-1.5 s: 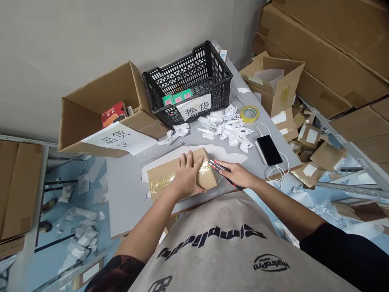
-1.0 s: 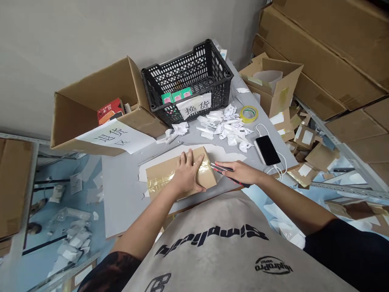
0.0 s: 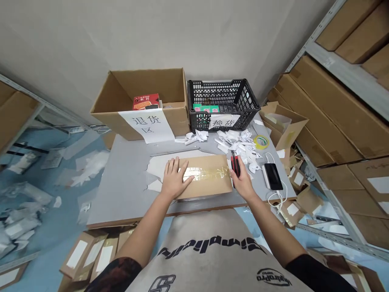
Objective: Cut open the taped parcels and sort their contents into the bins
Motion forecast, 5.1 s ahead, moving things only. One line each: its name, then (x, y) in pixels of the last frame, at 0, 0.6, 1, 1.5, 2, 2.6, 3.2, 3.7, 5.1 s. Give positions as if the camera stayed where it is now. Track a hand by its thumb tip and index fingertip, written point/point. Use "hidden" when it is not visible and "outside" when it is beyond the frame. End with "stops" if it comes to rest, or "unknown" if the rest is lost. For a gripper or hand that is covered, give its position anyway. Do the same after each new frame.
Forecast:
long taped cardboard parcel: (202, 177) (201, 176) (198, 176) (198, 176) (197, 174) (197, 172) (197, 170) (199, 171) (199, 179)
red and black utility knife: (235, 165) (235, 178) (236, 183) (239, 192) stops
left hand: (191, 176)/(187, 162) (189, 176)/(186, 163) (189, 176)/(187, 163) (203, 194)/(206, 183) (205, 196)/(207, 180) (207, 195)/(204, 179) (207, 196)/(204, 181) (202, 195)/(208, 187) (185, 208)/(171, 182)
right hand: (232, 170)/(239, 156) (233, 177)/(233, 175) (212, 179)/(210, 161) (211, 173)/(209, 160) (209, 148)/(210, 148) (208, 150)/(218, 151) (205, 156)/(203, 141) (214, 165)/(208, 146) (239, 174)/(233, 162)

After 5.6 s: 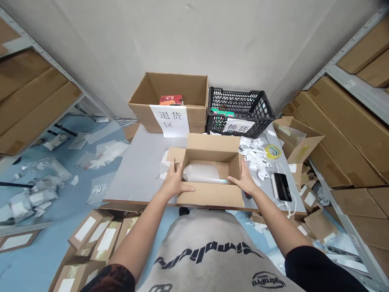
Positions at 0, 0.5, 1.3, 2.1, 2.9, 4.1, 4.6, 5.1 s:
left hand: (194, 190)/(182, 161) (194, 190)/(181, 161) (191, 183)/(181, 163) (189, 179)/(183, 164) stops
right hand: (229, 178)/(242, 160) (232, 174)/(240, 160) (254, 172)/(254, 164) (290, 190)/(294, 187) (276, 187)/(289, 184) (286, 190)/(291, 182) unknown

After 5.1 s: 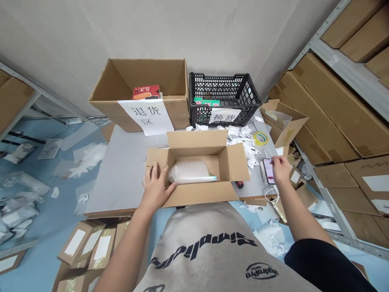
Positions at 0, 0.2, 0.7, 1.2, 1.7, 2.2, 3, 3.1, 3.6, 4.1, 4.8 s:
long taped cardboard parcel: (198, 168) (197, 168) (197, 170) (197, 168) (198, 168) (198, 167) (199, 168) (199, 168) (199, 167) (199, 170) (197, 186)
green paperback book: (208, 178) (208, 178) (208, 178) (208, 178) (208, 178) (208, 178) (209, 178) (209, 177) (203, 167) (233, 129) (193, 152)
white foam wrapping sheet: (189, 170) (189, 170) (189, 170) (189, 170) (189, 170) (186, 172) (166, 174) (166, 174) (166, 174) (166, 174) hidden
left hand: (174, 181)/(167, 167) (174, 181)/(167, 167) (181, 196)/(176, 167) (181, 192)/(177, 170) (181, 192)/(177, 171) (182, 193)/(177, 170) (181, 194)/(180, 173) (181, 194)/(179, 171) (181, 194)/(177, 167) (181, 195)/(176, 165) (183, 152)/(180, 140)
right hand: (275, 159)/(272, 159) (226, 169)/(222, 165) (213, 198)/(212, 182) (211, 192)/(213, 183) (211, 192)/(213, 184) (202, 179)/(202, 166) (213, 183)/(209, 179) (213, 181)/(209, 177) (208, 168)/(205, 165) (237, 120)/(240, 114) (190, 180)/(187, 158)

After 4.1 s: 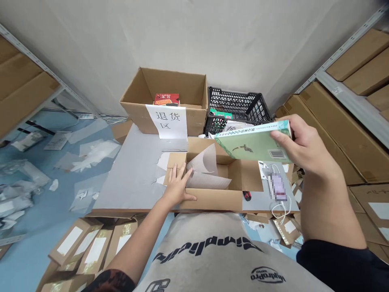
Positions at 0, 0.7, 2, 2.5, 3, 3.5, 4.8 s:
long taped cardboard parcel: (213, 177) (214, 189) stops
green paperback book: (254, 142) (214, 159) (214, 160) (209, 164) (214, 162) (215, 165) (210, 153)
left hand: (195, 200)/(192, 170) (213, 157)/(207, 147) (199, 159)/(201, 154) (195, 161)/(197, 157) (199, 163)/(198, 152) (218, 169)/(217, 157) (202, 155)/(195, 146)
right hand: (269, 135)/(270, 130) (217, 184)/(217, 163) (233, 155)/(225, 154) (223, 156)/(220, 153) (230, 155)/(226, 153) (221, 165)/(217, 161) (219, 147)/(217, 145)

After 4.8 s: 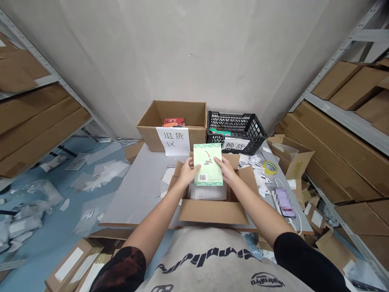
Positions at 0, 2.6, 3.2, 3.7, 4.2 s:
left hand: (201, 166)/(195, 159) (213, 141)/(214, 142) (208, 156)/(203, 146) (208, 165)/(208, 154) (205, 166)/(205, 154)
right hand: (215, 158)/(214, 157) (206, 162)/(202, 167) (215, 152)/(210, 146) (206, 169)/(212, 147) (227, 155)/(213, 147)

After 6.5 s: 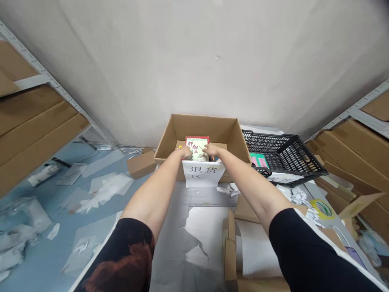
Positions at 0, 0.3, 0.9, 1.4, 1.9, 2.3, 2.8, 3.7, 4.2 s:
long taped cardboard parcel: (267, 247) (267, 247) (384, 219) outside outside hidden hidden hidden hidden
white foam wrapping sheet: (258, 248) (258, 248) (364, 207) outside hidden hidden hidden hidden hidden
left hand: (196, 150)/(194, 145) (200, 157)/(198, 142) unknown
right hand: (198, 144)/(200, 142) (262, 149)/(261, 129) unknown

